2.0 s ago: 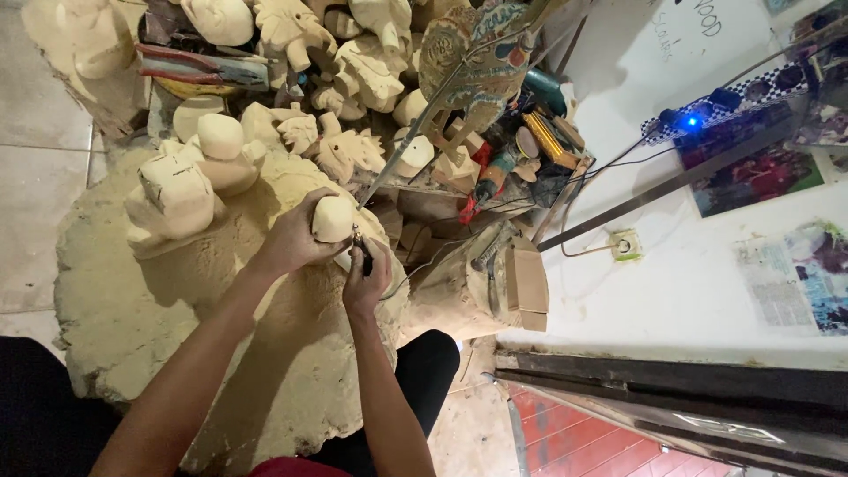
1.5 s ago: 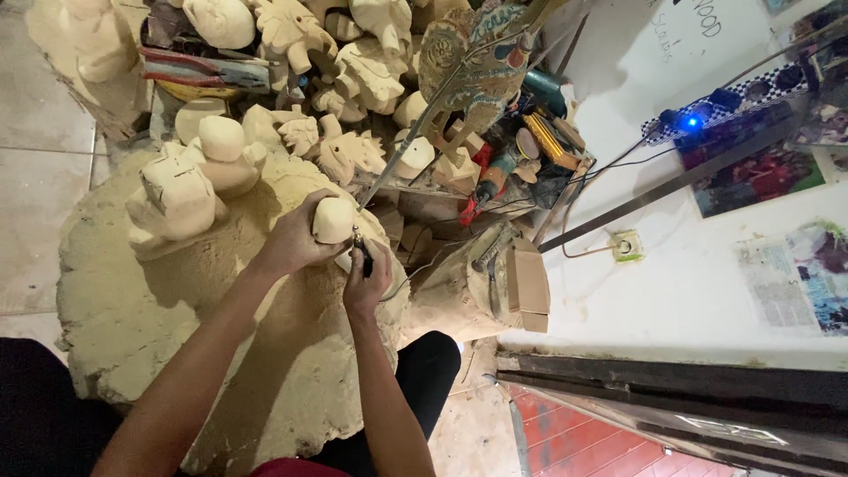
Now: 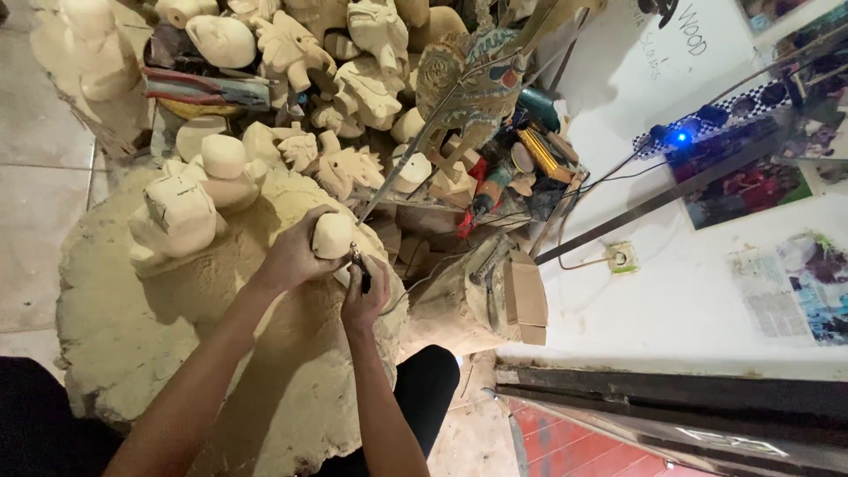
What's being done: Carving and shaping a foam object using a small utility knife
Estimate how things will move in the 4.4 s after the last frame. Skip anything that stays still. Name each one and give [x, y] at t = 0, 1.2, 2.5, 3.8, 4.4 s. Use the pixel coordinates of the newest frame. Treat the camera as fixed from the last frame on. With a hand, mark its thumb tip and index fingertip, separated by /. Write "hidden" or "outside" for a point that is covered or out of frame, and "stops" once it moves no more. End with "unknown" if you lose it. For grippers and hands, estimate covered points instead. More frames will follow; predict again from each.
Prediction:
black handheld rotary carving tool: [363, 272] [361, 273] [363, 267] [368, 267] [379, 248]
right hand: [356, 262]/[364, 255] [355, 265]/[363, 257] [355, 257]/[362, 250] [359, 256]/[365, 249] [364, 238]/[365, 227]

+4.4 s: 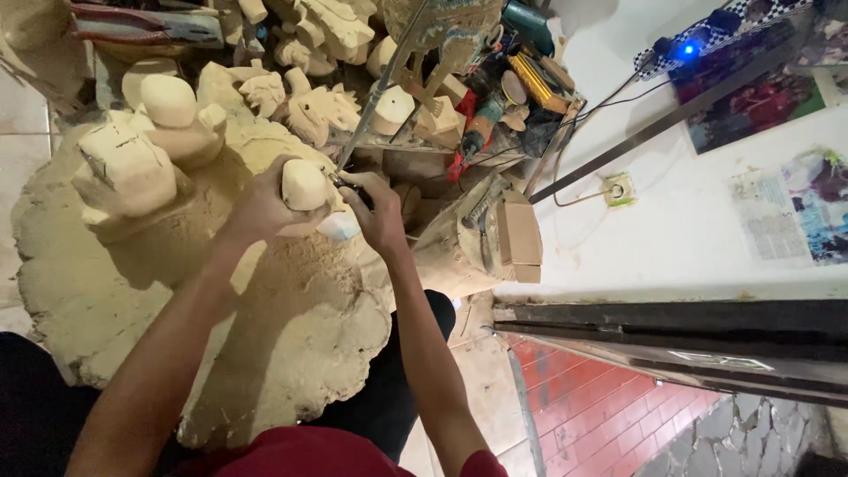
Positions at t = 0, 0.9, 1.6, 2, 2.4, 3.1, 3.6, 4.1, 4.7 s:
black handheld rotary carving tool: [359, 193] [354, 210] [351, 193] [346, 216] [351, 224] [337, 219] stops
left hand: [326, 215]/[303, 167] [326, 215]/[305, 168] [325, 213]/[305, 171] [326, 215]/[306, 170] [329, 212]/[293, 158] [317, 218]/[287, 164] stops
right hand: [341, 184]/[341, 171] [339, 198]/[333, 196] [342, 183]/[339, 179] [333, 204]/[332, 202] [346, 211]/[343, 201] [330, 214]/[333, 208] [332, 207]/[337, 201] [324, 216]/[331, 208] [328, 216]/[336, 208]

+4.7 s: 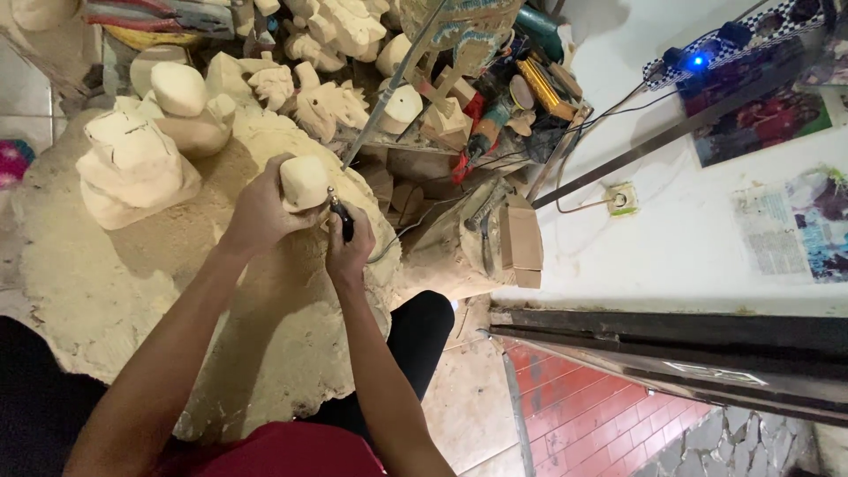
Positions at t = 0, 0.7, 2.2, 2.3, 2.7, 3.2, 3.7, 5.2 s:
left hand: [322, 214]/[294, 159] [312, 213]/[295, 138] stops

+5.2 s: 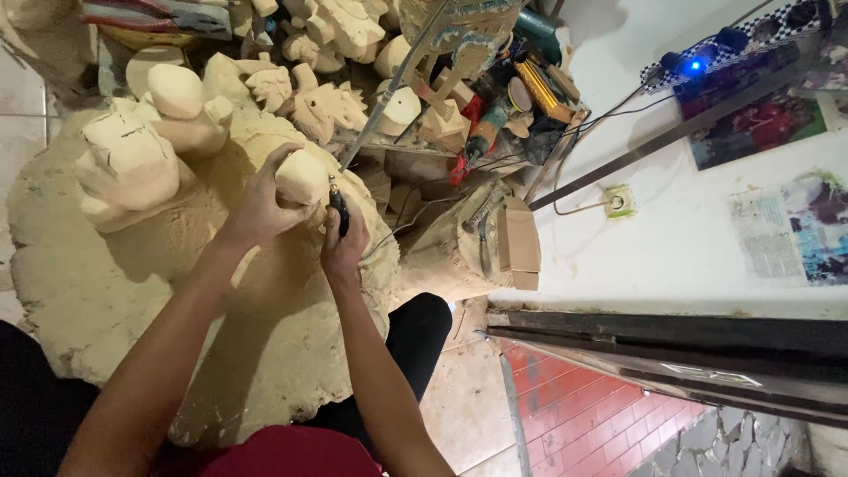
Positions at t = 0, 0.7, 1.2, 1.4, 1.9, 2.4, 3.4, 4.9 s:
left hand: [316, 204]/[301, 144] [320, 191]/[284, 143] [319, 201]/[304, 146] [316, 189]/[290, 128] [321, 205]/[304, 151] [313, 198]/[295, 150] [318, 203]/[297, 148] [326, 196]/[306, 150]
right hand: [339, 207]/[333, 208] [335, 214]/[344, 199] [340, 215]/[349, 201] [346, 214]/[355, 200] [333, 209]/[346, 197] [331, 210]/[344, 197] [333, 206]/[339, 193] [326, 198]/[328, 208]

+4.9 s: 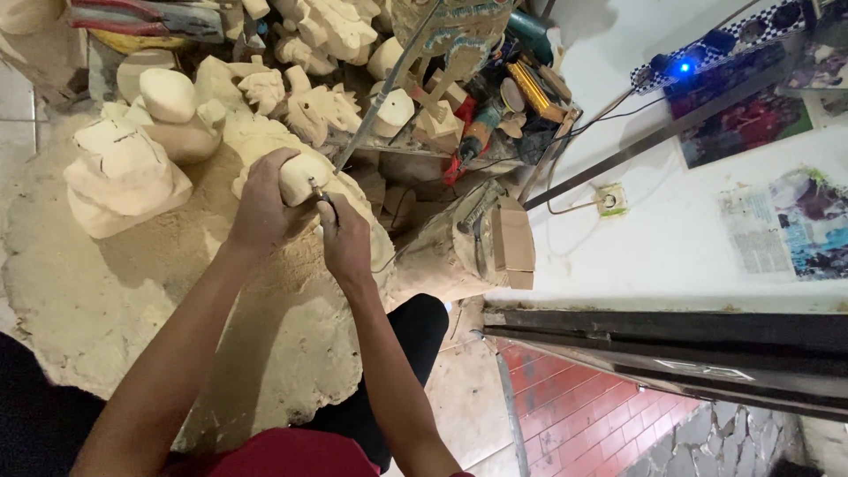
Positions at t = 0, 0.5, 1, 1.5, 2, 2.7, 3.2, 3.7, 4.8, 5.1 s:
black handheld rotary carving tool: [326, 207] [328, 209] [333, 212] [335, 214] [335, 212] [338, 210] [338, 207] [340, 206] stops
left hand: [318, 199]/[297, 153] [315, 202]/[294, 154] [321, 201]/[295, 150] [313, 197]/[280, 146] [308, 210]/[304, 148] [315, 202]/[304, 144] [314, 199]/[303, 144] [314, 202]/[308, 145] [310, 217]/[313, 154] [314, 219]/[312, 155]
right hand: [318, 201]/[320, 211] [325, 202]/[321, 216] [328, 205]/[325, 211] [328, 212]/[334, 199] [328, 210]/[335, 202] [330, 205]/[339, 198] [333, 201]/[336, 194] [334, 195]/[335, 195] [334, 204]/[341, 195] [340, 196]/[344, 185]

